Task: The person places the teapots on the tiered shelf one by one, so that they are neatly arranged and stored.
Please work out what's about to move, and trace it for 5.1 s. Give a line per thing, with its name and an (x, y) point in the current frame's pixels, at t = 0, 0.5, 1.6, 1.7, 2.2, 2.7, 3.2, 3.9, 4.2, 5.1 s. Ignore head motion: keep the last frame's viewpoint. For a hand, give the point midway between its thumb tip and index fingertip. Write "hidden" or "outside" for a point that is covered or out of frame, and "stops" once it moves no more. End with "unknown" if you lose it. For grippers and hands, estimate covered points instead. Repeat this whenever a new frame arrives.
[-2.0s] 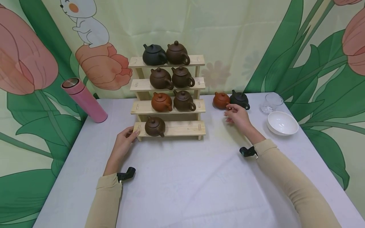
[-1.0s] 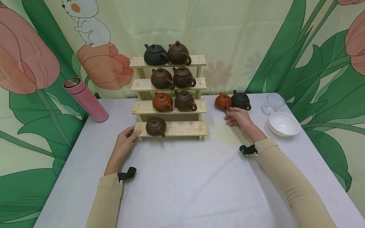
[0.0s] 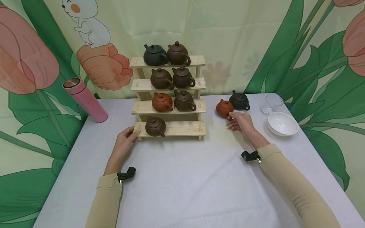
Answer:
small red-orange clay teapot: (224, 109) (222, 113) (217, 119) (214, 121) (210, 126) (198, 130) (188, 129) (177, 125) stops
right hand: (231, 116) (231, 119) (229, 130) (227, 131) (223, 137) (211, 141) (200, 139) (187, 135) (183, 135) (182, 137)

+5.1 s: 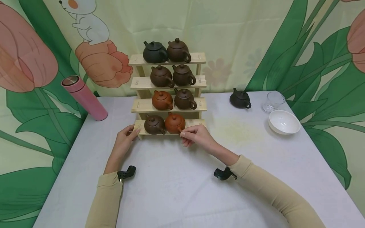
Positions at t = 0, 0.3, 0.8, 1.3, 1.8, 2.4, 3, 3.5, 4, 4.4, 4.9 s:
squat black clay teapot: (240, 99) (240, 99) (240, 99) (240, 99) (240, 99) (240, 99) (240, 99) (240, 100) (240, 104) (237, 106) (233, 106)
right hand: (182, 136) (189, 133) (203, 129) (217, 121) (230, 116) (247, 110) (252, 106) (245, 108) (243, 110) (243, 111) (242, 113)

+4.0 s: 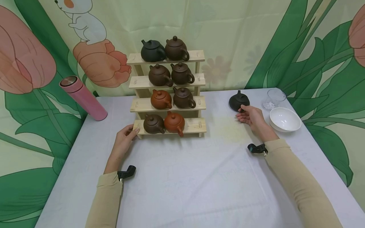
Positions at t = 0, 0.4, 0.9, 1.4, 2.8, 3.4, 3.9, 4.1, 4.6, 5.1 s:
squat black clay teapot: (239, 102) (237, 104) (233, 104) (228, 109) (215, 124) (204, 125) (197, 125) stops
right hand: (243, 108) (243, 109) (241, 111) (240, 116) (233, 128) (219, 132) (210, 135) (207, 136) (206, 138) (209, 134)

